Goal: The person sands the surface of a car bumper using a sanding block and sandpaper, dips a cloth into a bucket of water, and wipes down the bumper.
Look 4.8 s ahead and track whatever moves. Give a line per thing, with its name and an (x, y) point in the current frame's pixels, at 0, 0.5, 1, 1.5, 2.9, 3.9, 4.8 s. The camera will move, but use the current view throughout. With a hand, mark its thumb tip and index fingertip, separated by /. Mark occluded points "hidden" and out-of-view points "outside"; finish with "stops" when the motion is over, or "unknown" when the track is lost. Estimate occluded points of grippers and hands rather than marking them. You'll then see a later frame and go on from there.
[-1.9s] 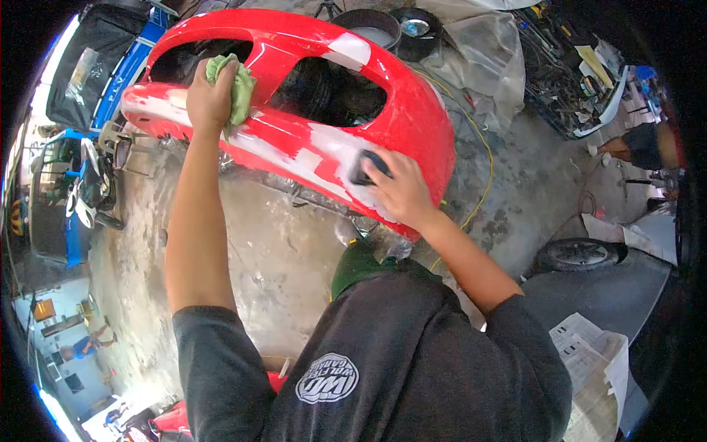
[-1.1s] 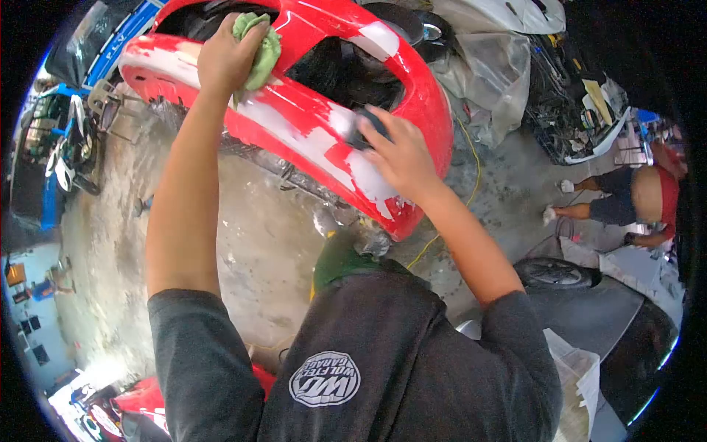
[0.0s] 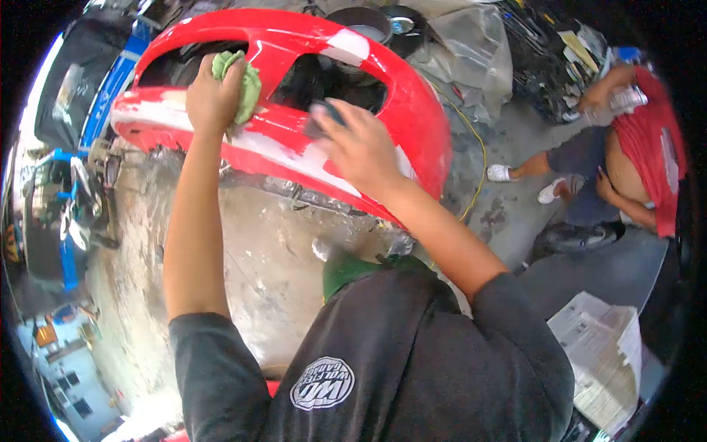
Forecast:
green cloth: (241, 86) (253, 97) (252, 101) (250, 103) (251, 103) (250, 101) (421, 203)
black sanding block with sandpaper: (325, 119) (377, 141) (365, 157) (367, 170) (415, 191) (378, 156) (478, 211)
left hand: (241, 60)/(224, 59) (262, 84)/(251, 62) (260, 87)/(250, 64) (259, 86)/(253, 59) (259, 85)/(256, 66) (256, 86)/(253, 65) (430, 240)/(446, 220)
right hand: (323, 146)/(319, 113) (362, 154)/(378, 131) (354, 171)/(381, 156) (353, 184)/(378, 172) (409, 195)/(414, 191) (363, 169)/(382, 150) (477, 214)/(480, 200)

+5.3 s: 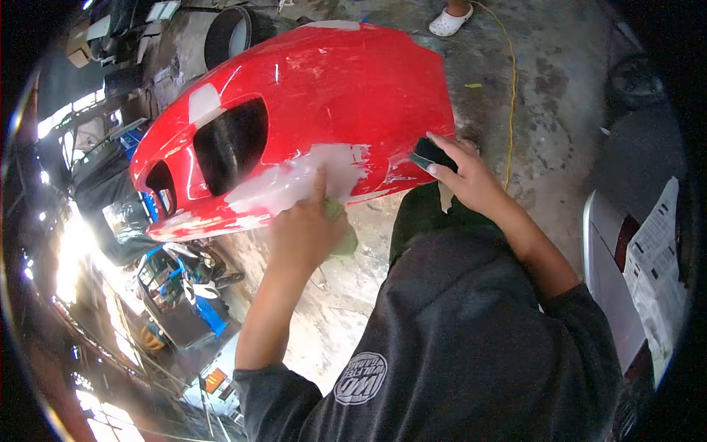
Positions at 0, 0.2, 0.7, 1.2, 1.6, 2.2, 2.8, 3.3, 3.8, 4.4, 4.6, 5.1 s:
green cloth: (340, 229) (313, 232) (221, 220) (201, 211) (200, 217) (202, 213) (206, 205) (207, 204) (208, 207) (218, 202) (258, 188) (401, 180)
black sanding block with sandpaper: (433, 157) (439, 157) (327, 176) (280, 182) (271, 189) (344, 171) (334, 172) (278, 188) (264, 196) (383, 156) (435, 143) (527, 216)
left hand: (343, 214)/(317, 164) (316, 223)/(288, 173) (222, 211)/(199, 191) (187, 221)/(184, 208) (195, 222)/(181, 216) (196, 219)/(182, 211) (188, 212)/(184, 202) (191, 214)/(189, 202) (193, 213)/(190, 200) (211, 205)/(193, 187) (262, 198)/(253, 178) (433, 176)/(429, 164)
right hand: (433, 168)/(431, 134) (439, 168)/(436, 137) (341, 196)/(312, 171) (300, 206)/(267, 186) (293, 210)/(266, 191) (357, 190)/(329, 169) (345, 192)/(317, 173) (294, 207)/(268, 192) (277, 213)/(256, 200) (393, 176)/(372, 154) (437, 163)/(427, 136) (521, 209)/(529, 193)

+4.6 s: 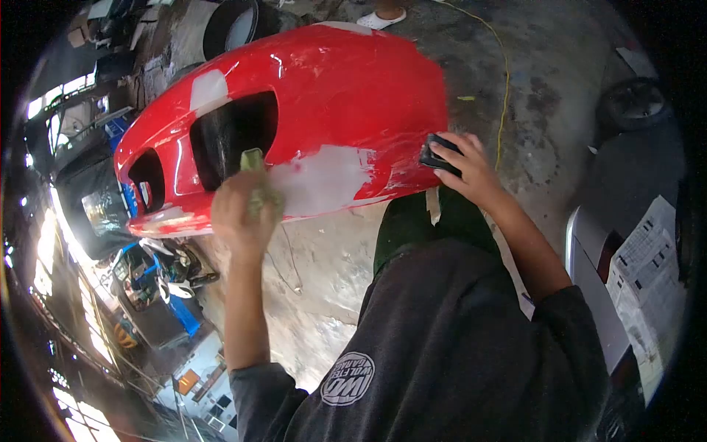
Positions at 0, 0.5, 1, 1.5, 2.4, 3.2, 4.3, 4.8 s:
green cloth: (258, 186) (401, 187) (415, 244) (408, 217) (373, 193) (401, 51) (265, 10) (242, 6)
black sanding block with sandpaper: (441, 154) (517, 229) (512, 290) (565, 211) hidden outside outside outside
left hand: (261, 197)/(255, 174) (434, 186)/(431, 174) (420, 236)/(420, 217) (385, 202)/(380, 192) (312, 171)/(320, 210) (343, 71)/(362, 75) (274, 16)/(279, 24) outside/(260, 9)
right hand: (440, 173)/(433, 146) (511, 221)/(520, 206) (509, 284)/(519, 279) (561, 202)/(568, 194) (586, 78)/(587, 72) outside outside (269, 33)/(272, 38)

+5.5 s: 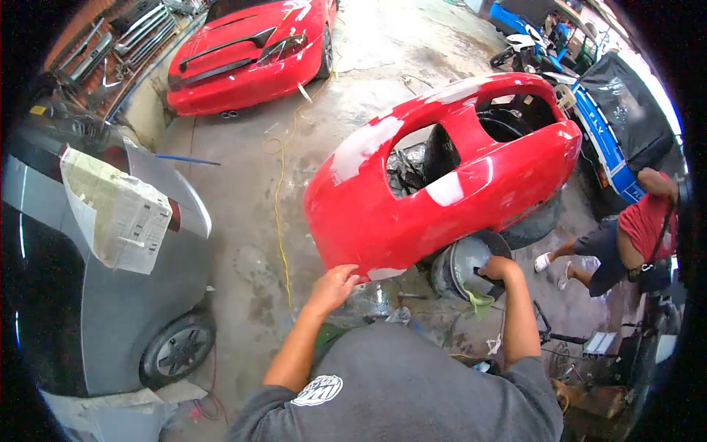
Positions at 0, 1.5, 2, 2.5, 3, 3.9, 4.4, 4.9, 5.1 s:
black sanding block with sandpaper: (486, 272) (355, 156) (349, 150) (379, 146) (381, 137) (409, 126) (396, 135) (389, 136) (403, 133)
left hand: (358, 277)/(355, 265) (340, 158)/(348, 159) (339, 146)/(348, 153) (436, 91)/(448, 77) (474, 103)/(483, 81) stops
right hand: (478, 274)/(490, 272) (381, 155)/(380, 147) (349, 143)/(360, 150) (375, 137)/(381, 153) (380, 129)/(381, 144) (400, 124)/(402, 137) (387, 131)/(395, 144) (379, 130)/(383, 144) (394, 130)/(397, 144)

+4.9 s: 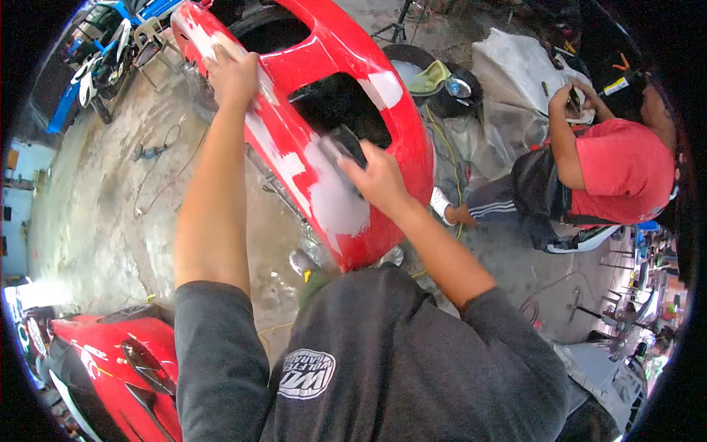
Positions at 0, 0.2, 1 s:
black sanding block with sandpaper: (345, 149) (335, 131) (337, 146)
right hand: (340, 162)/(352, 157) (333, 143)/(349, 140) (337, 158)/(349, 152)

